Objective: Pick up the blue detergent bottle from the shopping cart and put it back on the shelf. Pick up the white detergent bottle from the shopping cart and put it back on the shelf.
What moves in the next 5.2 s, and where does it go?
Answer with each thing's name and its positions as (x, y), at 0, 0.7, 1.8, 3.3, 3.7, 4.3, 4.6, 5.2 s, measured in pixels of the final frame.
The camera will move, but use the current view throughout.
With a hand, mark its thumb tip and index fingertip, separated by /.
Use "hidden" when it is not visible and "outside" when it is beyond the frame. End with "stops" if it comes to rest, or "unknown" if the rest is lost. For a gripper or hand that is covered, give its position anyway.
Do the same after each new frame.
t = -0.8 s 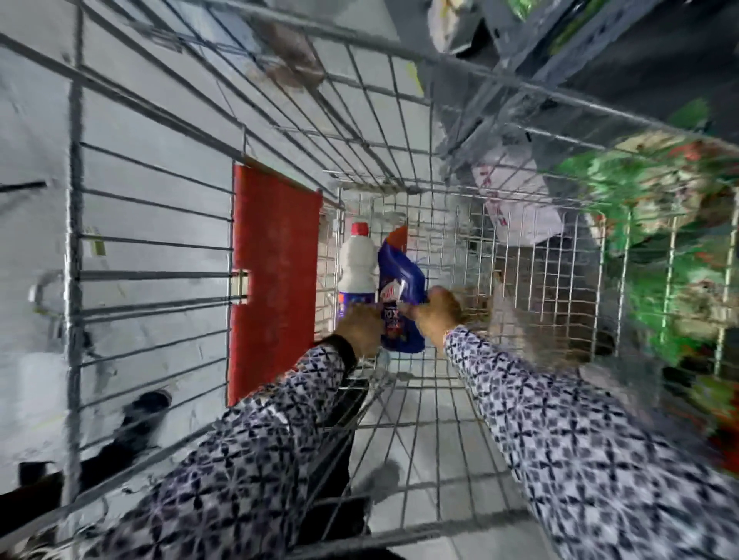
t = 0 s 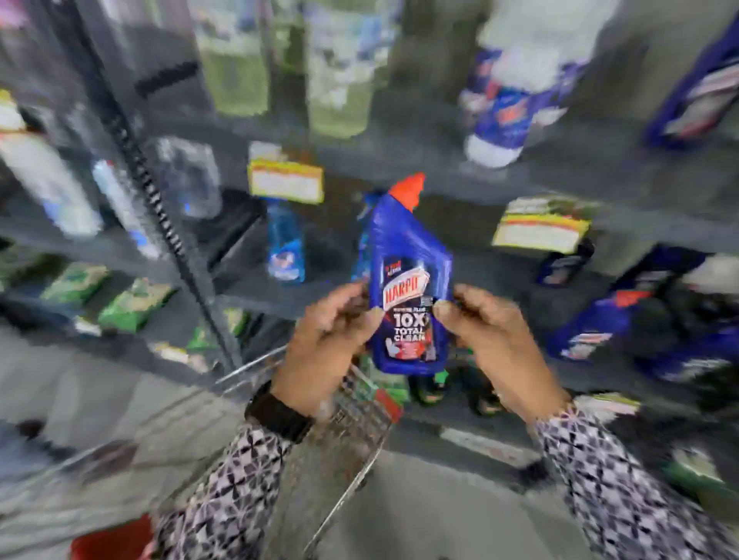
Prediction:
blue Harpic detergent bottle with orange cap: (409, 283) outside outside stops
white Rin detergent bottle with red cap: hidden hidden hidden (221, 540) (232, 508) (382, 322) (580, 176) (690, 85)
left hand: (379, 320)/(383, 291) outside outside (242, 557)/(214, 557) (242, 558)/(218, 554) (325, 369)/(315, 326) (449, 180)/(451, 131) (458, 129)/(434, 137)
right hand: (430, 309)/(428, 300) outside outside (198, 551)/(233, 521) (215, 518)/(232, 504) (365, 325)/(370, 309) (574, 156)/(568, 138) (694, 50)/(695, 72)

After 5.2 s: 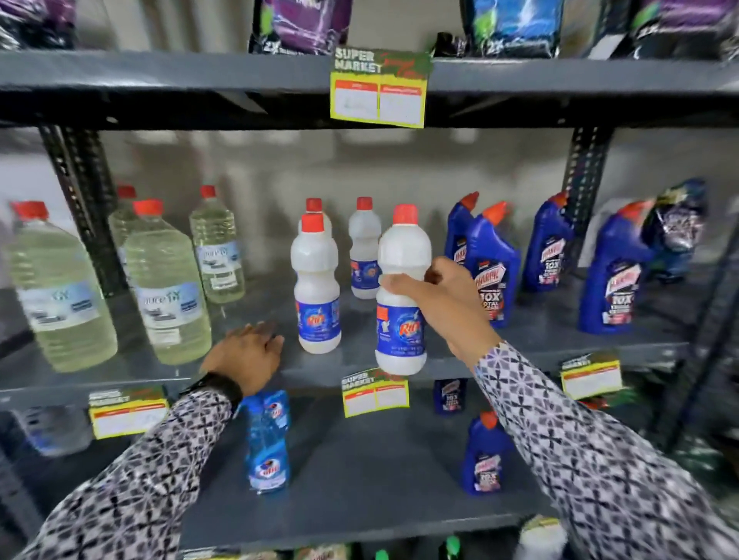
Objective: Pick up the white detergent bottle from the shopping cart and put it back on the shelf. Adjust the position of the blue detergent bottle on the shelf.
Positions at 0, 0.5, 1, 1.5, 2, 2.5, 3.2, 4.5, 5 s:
white Rin detergent bottle with red cap: (403, 291) (388, 280) (384, 269) (379, 273) (379, 275) (372, 279) stops
left hand: (278, 338)/(272, 339) (279, 339)/(273, 329) (280, 337)/(274, 329) (280, 339)/(274, 326) (280, 337)/(272, 323) (279, 338)/(273, 325) (279, 339)/(273, 325) (377, 355)/(388, 342) (496, 307)/(479, 290)
right hand: (385, 280)/(405, 281) (373, 266)/(390, 268) (369, 259)/(386, 258) (387, 276)/(395, 264) (382, 330)/(386, 294) (379, 333)/(386, 294) (382, 333)/(386, 297) (489, 311)/(490, 284) (508, 305)/(504, 282)

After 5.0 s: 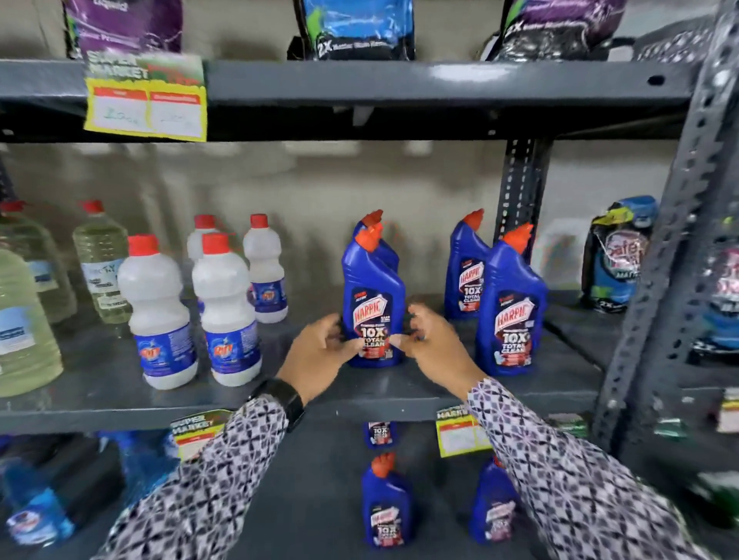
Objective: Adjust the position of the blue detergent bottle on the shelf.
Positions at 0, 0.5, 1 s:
left hand: (365, 343)/(357, 321) (371, 363)/(360, 332) (369, 365)/(357, 336)
right hand: (393, 339)/(395, 312) (398, 353)/(409, 321) (397, 358)/(406, 328)

